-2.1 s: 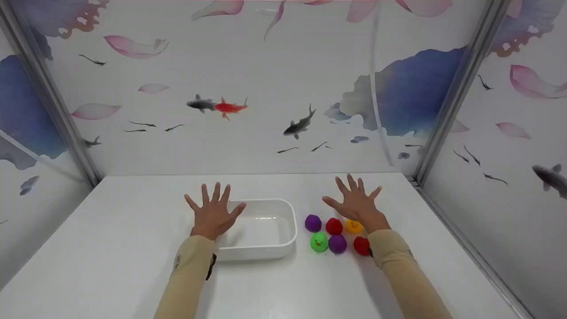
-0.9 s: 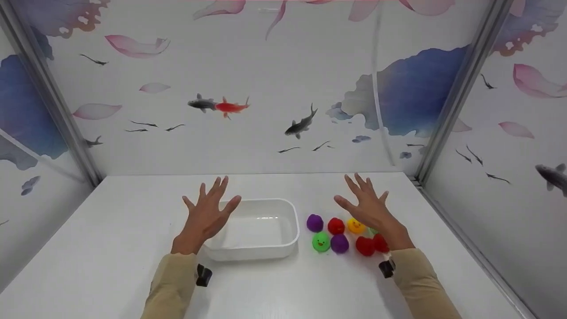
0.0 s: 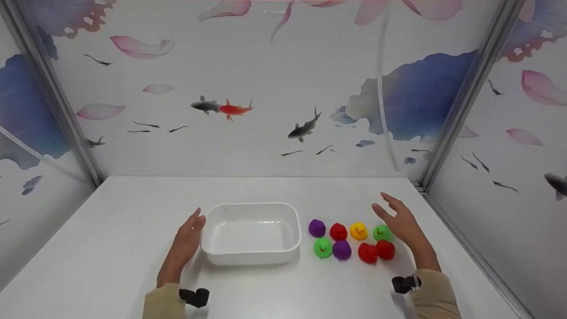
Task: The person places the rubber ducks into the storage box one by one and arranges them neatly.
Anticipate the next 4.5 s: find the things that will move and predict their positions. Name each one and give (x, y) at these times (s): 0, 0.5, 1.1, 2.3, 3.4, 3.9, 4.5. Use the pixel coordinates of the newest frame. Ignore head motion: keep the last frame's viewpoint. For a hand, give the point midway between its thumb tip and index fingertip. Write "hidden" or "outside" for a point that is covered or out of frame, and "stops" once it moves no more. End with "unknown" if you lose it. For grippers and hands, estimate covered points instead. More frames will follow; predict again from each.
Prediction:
green rubber duck: (383, 234) (383, 234) (381, 233) (350, 203) (276, 201) (250, 204) (233, 216)
left hand: (206, 211) (208, 222) (211, 226) stops
right hand: (379, 201) (383, 223) (384, 228) (352, 200) (279, 199) (255, 202) (237, 214)

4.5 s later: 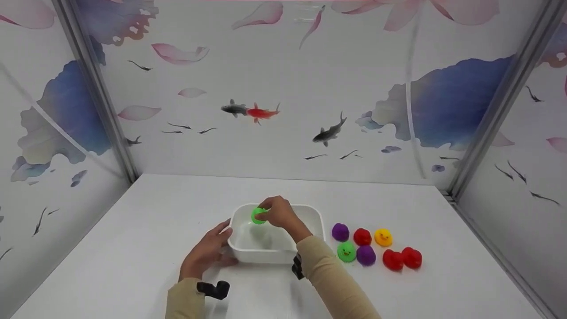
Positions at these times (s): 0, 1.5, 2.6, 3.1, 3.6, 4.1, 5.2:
green rubber duck: (259, 215) (252, 226) stops
purple rubber duck: (340, 232) (340, 232) (340, 232) (340, 232) (340, 232) (339, 232) (332, 211)
right hand: (262, 214) (266, 214) (324, 204) (346, 206) (345, 222) (344, 226) (336, 209)

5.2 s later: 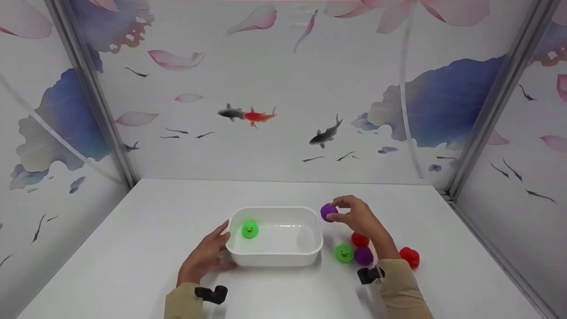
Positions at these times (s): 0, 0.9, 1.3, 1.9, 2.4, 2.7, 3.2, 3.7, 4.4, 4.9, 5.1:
purple rubber duck: (329, 213) (281, 205) (267, 209) (263, 221) (265, 228) stops
right hand: (333, 211) (284, 205) (270, 209) (265, 220) (268, 226) (269, 225) (281, 216) (322, 206) (364, 208) (364, 224) (364, 230)

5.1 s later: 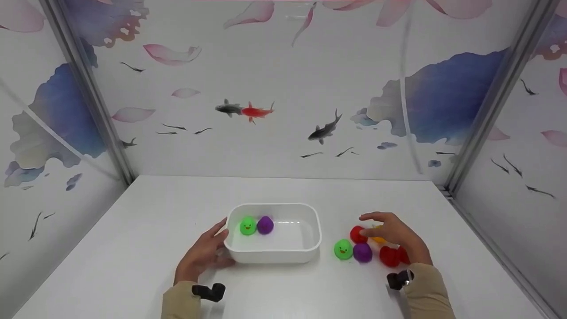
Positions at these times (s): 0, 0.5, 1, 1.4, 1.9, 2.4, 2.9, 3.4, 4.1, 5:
red rubber duck: (358, 234) (358, 233) (356, 226) (349, 217) (336, 207) (311, 197) (289, 203) (283, 215) (282, 225) (282, 226)
right hand: (363, 226) (361, 232) (358, 226) (352, 216) (338, 206) (314, 196) (292, 201) (285, 214) (284, 225) (311, 207)

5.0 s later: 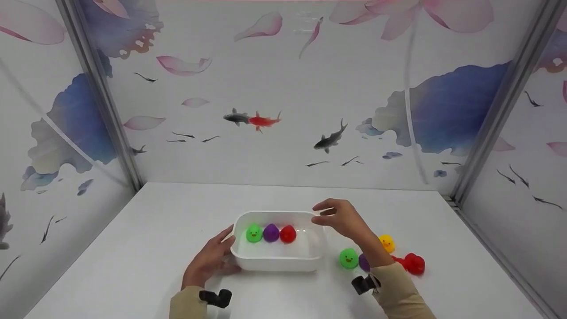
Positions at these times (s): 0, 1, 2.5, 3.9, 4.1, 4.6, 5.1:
yellow rubber duck: (386, 244) (386, 244) (384, 244) (357, 222) (349, 222) (322, 216) (309, 224)
right hand: (317, 215) (379, 212) (387, 241) (359, 220) (350, 220) (325, 215) (312, 222)

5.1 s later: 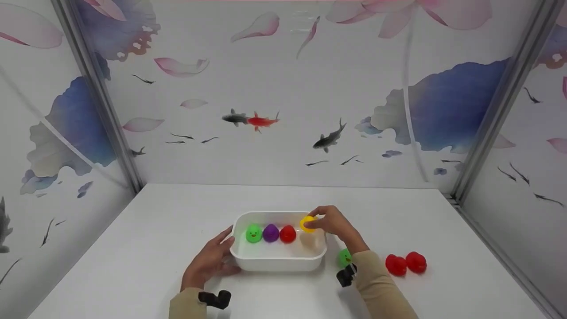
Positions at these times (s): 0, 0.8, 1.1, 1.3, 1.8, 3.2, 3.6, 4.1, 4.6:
green rubber duck: (346, 258) (346, 258) (346, 258) (346, 258) (346, 258) (347, 254) (334, 243) (320, 241) (296, 236)
right hand: (311, 221) (306, 230) (311, 226) (318, 225) (338, 237) (349, 250) (337, 242) (323, 238) (300, 234)

